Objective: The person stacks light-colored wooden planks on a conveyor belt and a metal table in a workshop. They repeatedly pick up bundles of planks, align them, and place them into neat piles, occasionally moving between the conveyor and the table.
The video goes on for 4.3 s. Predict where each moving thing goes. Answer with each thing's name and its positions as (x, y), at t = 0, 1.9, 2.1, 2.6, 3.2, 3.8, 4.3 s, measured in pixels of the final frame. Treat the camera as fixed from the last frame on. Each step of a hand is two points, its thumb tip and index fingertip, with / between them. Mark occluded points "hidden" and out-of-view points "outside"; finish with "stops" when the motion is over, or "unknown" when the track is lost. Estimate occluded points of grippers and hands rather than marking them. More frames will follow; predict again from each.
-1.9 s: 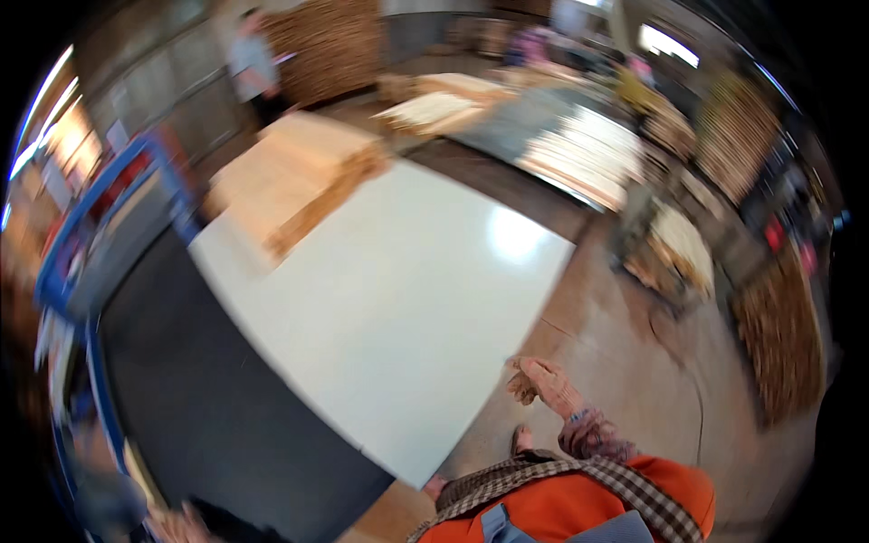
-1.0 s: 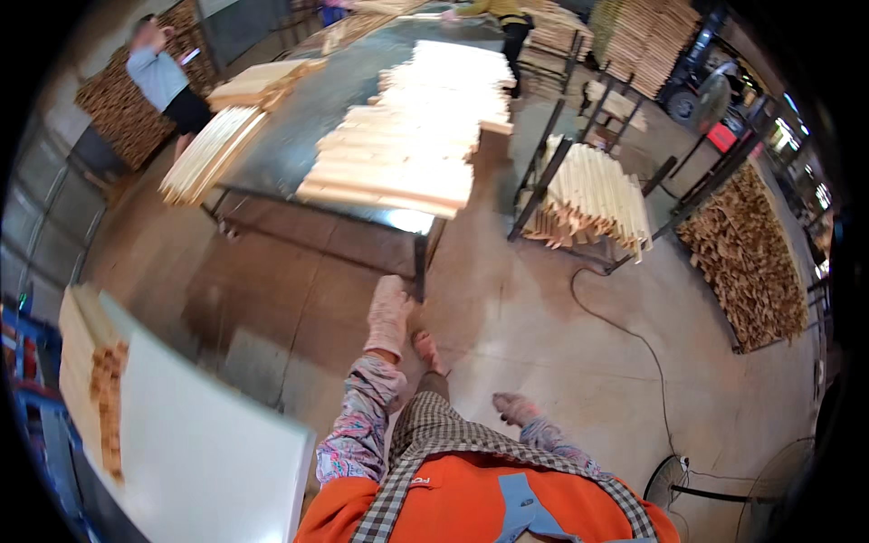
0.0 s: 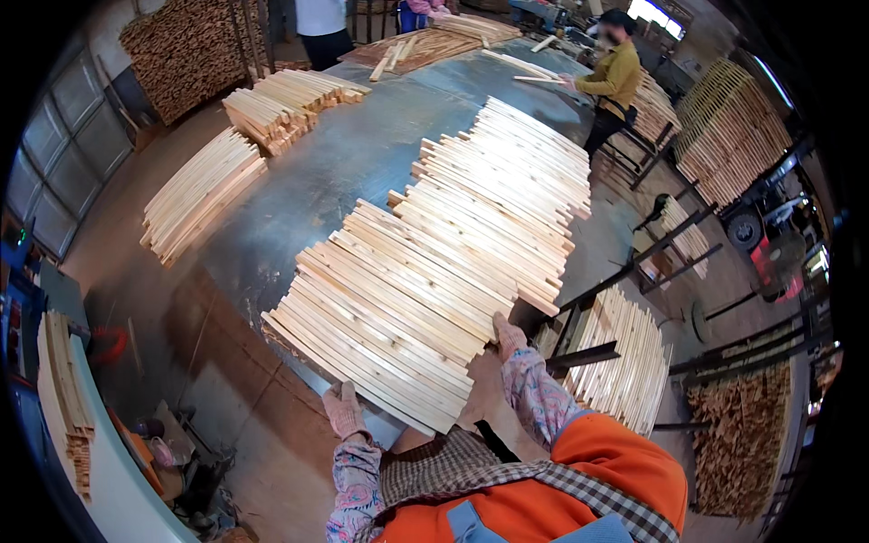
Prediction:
bundle of light wooden planks: (387, 319) (275, 385) (234, 468) outside outside hidden hidden
left hand: (348, 380)/(340, 385) (328, 485)/(306, 463) outside outside outside unknown
right hand: (494, 315)/(491, 315) (390, 305)/(367, 344) (300, 365)/(294, 355) (180, 540)/(181, 523) (177, 531)/(170, 512) outside unknown

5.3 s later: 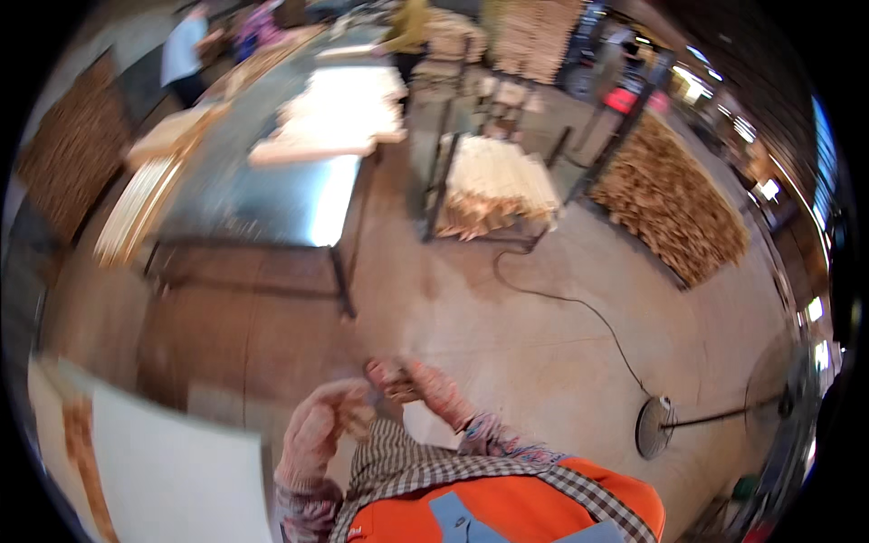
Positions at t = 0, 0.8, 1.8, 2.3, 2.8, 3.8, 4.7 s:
bundle of light wooden planks: (326, 136) (326, 136) (325, 139) (314, 147) (318, 148) (219, 238) (200, 442)
left hand: (319, 409)/(353, 392) (315, 196)/(321, 209) (320, 170)/(313, 185) (314, 177)/(291, 194) (304, 212)/(316, 216) (310, 220)/(261, 296) (196, 528)/(193, 508)
right hand: (404, 361)/(388, 368) (435, 150)/(432, 171) (391, 132)/(396, 136) (334, 132)/(339, 134) (345, 129)/(344, 138) (249, 171)/(236, 181) (179, 378)/(186, 371)

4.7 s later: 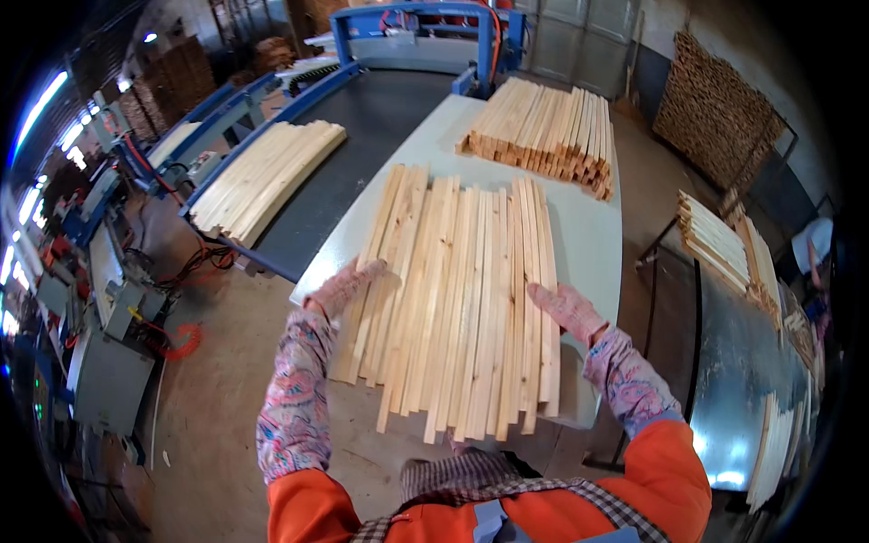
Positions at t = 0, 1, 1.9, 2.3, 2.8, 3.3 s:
bundle of light wooden planks: (458, 299) (415, 271) (457, 251) (480, 276) (468, 270) (450, 263)
small bunch of light wooden planks: (387, 285) (409, 265) (329, 205) stops
left hand: (362, 248)/(390, 252) (357, 294)/(354, 251) (335, 319)/(353, 266) (415, 336)/(432, 300) (369, 383)/(408, 314) (373, 362)/(399, 306)
right hand: (534, 293)/(541, 298) (333, 362)/(395, 344) (381, 283)/(414, 242) (390, 390)/(455, 373) (425, 274)/(456, 249) (406, 368)/(431, 328)

